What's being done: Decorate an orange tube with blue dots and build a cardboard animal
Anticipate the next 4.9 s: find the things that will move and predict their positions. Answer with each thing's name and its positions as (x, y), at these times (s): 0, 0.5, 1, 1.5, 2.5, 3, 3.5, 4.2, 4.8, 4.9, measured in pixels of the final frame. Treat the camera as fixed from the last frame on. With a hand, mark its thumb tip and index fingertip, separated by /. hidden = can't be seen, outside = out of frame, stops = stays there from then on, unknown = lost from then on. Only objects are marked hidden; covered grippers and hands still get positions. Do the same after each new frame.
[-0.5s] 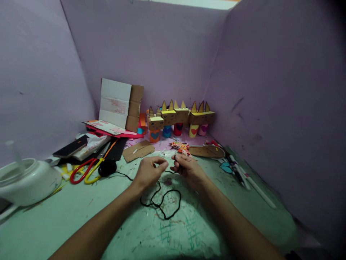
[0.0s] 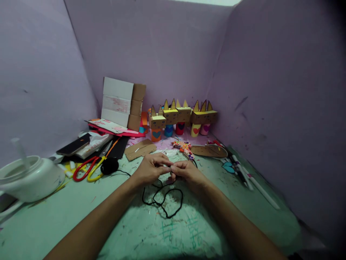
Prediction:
left hand: (172, 169)/(174, 168) (167, 160)/(164, 165) (161, 153)/(157, 158) (169, 153)/(168, 161) (156, 163)/(160, 165) (156, 164)/(159, 162) (157, 159)/(158, 163) (161, 162)/(161, 168) (163, 160)/(166, 161) (163, 161)/(166, 161)
right hand: (170, 167)/(172, 176) (169, 167)/(169, 173) (169, 162)/(170, 167) (174, 156)/(173, 161) (181, 165)/(180, 165) unknown

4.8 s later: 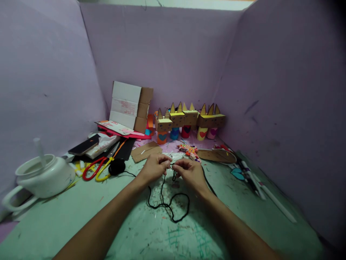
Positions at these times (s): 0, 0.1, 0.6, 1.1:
left hand: (169, 163)/(172, 164) (170, 164)/(172, 164) (175, 164)/(169, 162) (177, 167)/(172, 167)

